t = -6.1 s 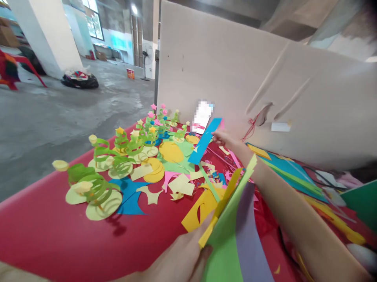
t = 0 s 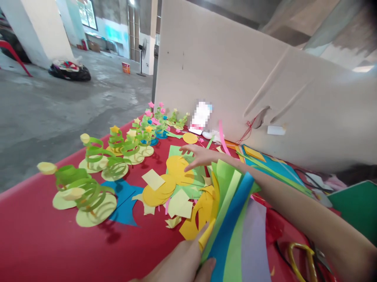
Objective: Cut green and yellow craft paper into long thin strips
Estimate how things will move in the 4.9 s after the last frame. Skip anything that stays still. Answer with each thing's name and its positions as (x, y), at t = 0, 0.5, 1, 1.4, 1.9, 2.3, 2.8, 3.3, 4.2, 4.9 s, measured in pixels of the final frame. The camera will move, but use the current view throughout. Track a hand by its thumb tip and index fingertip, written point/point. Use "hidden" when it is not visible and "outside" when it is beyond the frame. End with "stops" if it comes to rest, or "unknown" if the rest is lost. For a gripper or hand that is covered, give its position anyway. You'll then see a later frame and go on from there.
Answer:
bundle of green, blue and purple paper: (239, 227) (235, 226) (231, 224) (231, 226) (233, 228) (234, 229) (238, 235) (243, 230) (251, 223) (253, 232)
long blue paper strip: (231, 219) (227, 218) (223, 217) (224, 219) (226, 222) (227, 224) (229, 227) (239, 228) (256, 230) (255, 231)
yellow paper circles: (179, 168) (179, 168) (180, 168) (179, 166) (181, 166) (183, 165) (194, 148) (175, 145) (163, 153) (163, 153)
yellow paper circles: (159, 190) (159, 190) (159, 190) (159, 190) (159, 190) (159, 190) (159, 190) (159, 190) (158, 193) (174, 179)
bunch of yellow paper sheets: (211, 213) (210, 213) (209, 213) (210, 215) (212, 215) (214, 214) (214, 221) (217, 227) (223, 237) (221, 234)
right hand: (186, 170)/(179, 152) (184, 153)/(184, 151) (183, 173)/(179, 157) (183, 173)/(179, 156) (182, 174)/(181, 159) (186, 166)/(183, 153) (201, 147)/(198, 144) (178, 142)/(180, 145) (159, 202)/(163, 185) (175, 177)/(177, 176)

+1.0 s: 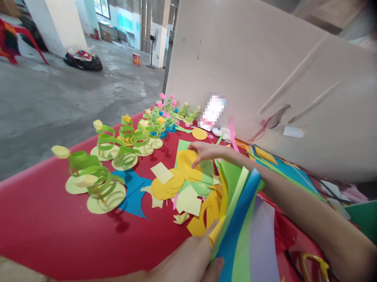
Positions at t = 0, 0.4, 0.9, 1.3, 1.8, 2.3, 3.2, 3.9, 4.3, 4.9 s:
bundle of green, blue and purple paper: (244, 227) (246, 229) (247, 232) (249, 233) (252, 240) (258, 235) (266, 228) (269, 238) (271, 239) (264, 230)
long blue paper strip: (236, 219) (238, 221) (240, 225) (241, 227) (242, 230) (253, 232) (272, 237) (271, 238) (274, 238) (264, 232)
yellow paper circles: (188, 163) (188, 161) (190, 162) (191, 160) (205, 144) (184, 139) (172, 147) stops
yellow paper circles: (167, 184) (167, 184) (167, 184) (167, 184) (167, 184) (167, 184) (166, 187) (184, 174) (183, 171) (179, 161)
bunch of yellow paper sheets: (220, 213) (222, 215) (224, 215) (225, 215) (225, 221) (228, 228) (232, 239) (232, 236) stops
right hand: (191, 168)/(188, 152) (192, 168)/(189, 151) (191, 169)/(190, 154) (196, 162)/(192, 148) (214, 143)/(211, 140) (189, 137)/(190, 139) (168, 196)/(172, 178) (185, 172)/(186, 171) (185, 172)/(185, 172) (183, 155)/(182, 158)

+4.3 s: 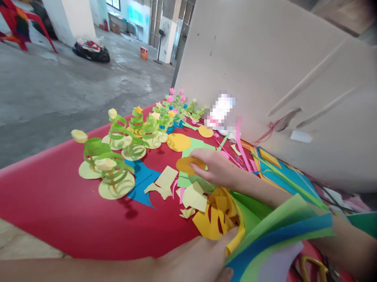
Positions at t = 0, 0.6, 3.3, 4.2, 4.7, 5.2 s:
bundle of green, blue and purple paper: (277, 237) (270, 228) hidden (274, 260) (250, 250) (251, 280)
long blue paper strip: (280, 237) (270, 230) hidden (257, 243) (234, 228) outside
yellow paper circles: (190, 165) (187, 156) (177, 139) stops
light green rectangular sheets: (197, 150) (197, 150) (237, 117) (278, 126) outside (260, 251)
bunch of yellow paper sheets: (237, 233) (236, 231) hidden (256, 233) (268, 232) (277, 250)
right hand: (193, 166)/(192, 166) (192, 150)/(190, 153) (267, 108)/(261, 111) (321, 118)/(305, 124) unknown

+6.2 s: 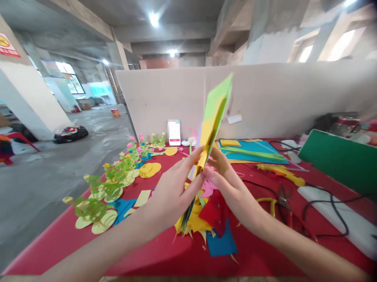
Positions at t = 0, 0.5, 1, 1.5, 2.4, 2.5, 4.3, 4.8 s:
bundle of green, blue and purple paper: (206, 153) (235, 152) (232, 152) (286, 119) (316, 92) (316, 91) hidden hidden
light green rectangular sheets: (217, 118) (235, 163) (224, 170) (272, 124) hidden hidden hidden hidden
bunch of yellow paper sheets: (209, 141) (211, 149) hidden hidden (173, 192) stops
right hand: (206, 171)/(208, 144) (226, 161)/(215, 152) (235, 145)/(236, 142) (301, 123)/(303, 120) (302, 129)/(305, 121) (301, 129)/(303, 121) unknown

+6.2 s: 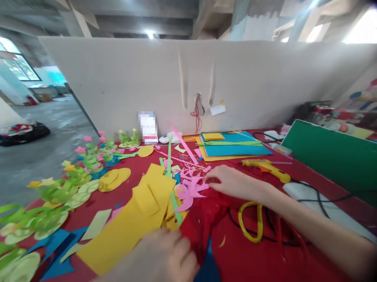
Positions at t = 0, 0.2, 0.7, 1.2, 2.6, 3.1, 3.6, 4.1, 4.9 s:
bunch of yellow paper sheets: (133, 215) (133, 215) (133, 215) (133, 215) (133, 215) (133, 215) (133, 215) (133, 215) (155, 215)
green spiral paper tree: (9, 266) (9, 266) (9, 266) (9, 266) outside outside (87, 214) (109, 191) (82, 201)
blue paper offcut: (59, 251) (59, 251) (59, 251) (59, 251) (59, 251) (59, 251) (58, 249) (69, 249) hidden
right hand: (208, 181)/(202, 184) (200, 192)/(195, 192) (179, 206)/(177, 208) (140, 263)/(129, 276) unknown

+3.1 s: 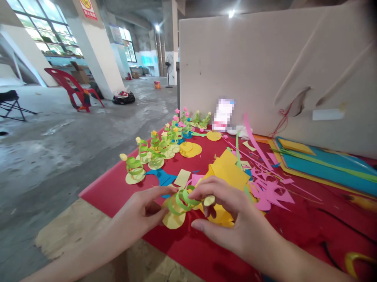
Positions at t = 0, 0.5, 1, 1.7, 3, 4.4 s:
bunch of yellow paper sheets: (227, 176) (227, 176) (227, 176) (254, 198) (251, 189) (262, 172)
green spiral paper tree: (183, 204) (228, 168) (250, 158) (228, 156) (159, 173) (176, 175)
blue paper offcut: (163, 179) (163, 178) (171, 182) hidden (219, 214) (219, 214)
pale yellow paper scraps: (182, 179) (182, 179) (185, 183) hidden (221, 196) (221, 196)
left hand: (171, 205)/(177, 191) (174, 206)/(174, 185) (186, 207)/(185, 182) (236, 222)/(238, 195) (210, 220)/(213, 219) (205, 214)/(219, 213)
right hand: (197, 220)/(191, 203) (247, 160)/(246, 154) (276, 146)/(272, 141) (246, 143)/(243, 140) (156, 170)/(154, 160) (288, 184)/(268, 175)

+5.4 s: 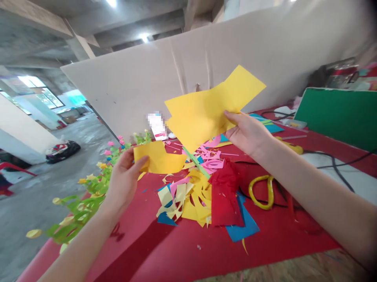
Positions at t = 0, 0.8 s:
bunch of yellow paper sheets: (209, 110) (189, 138)
left hand: (147, 157)/(146, 148) (171, 152)/(173, 142)
right hand: (224, 112)/(221, 106) (205, 135)/(200, 127)

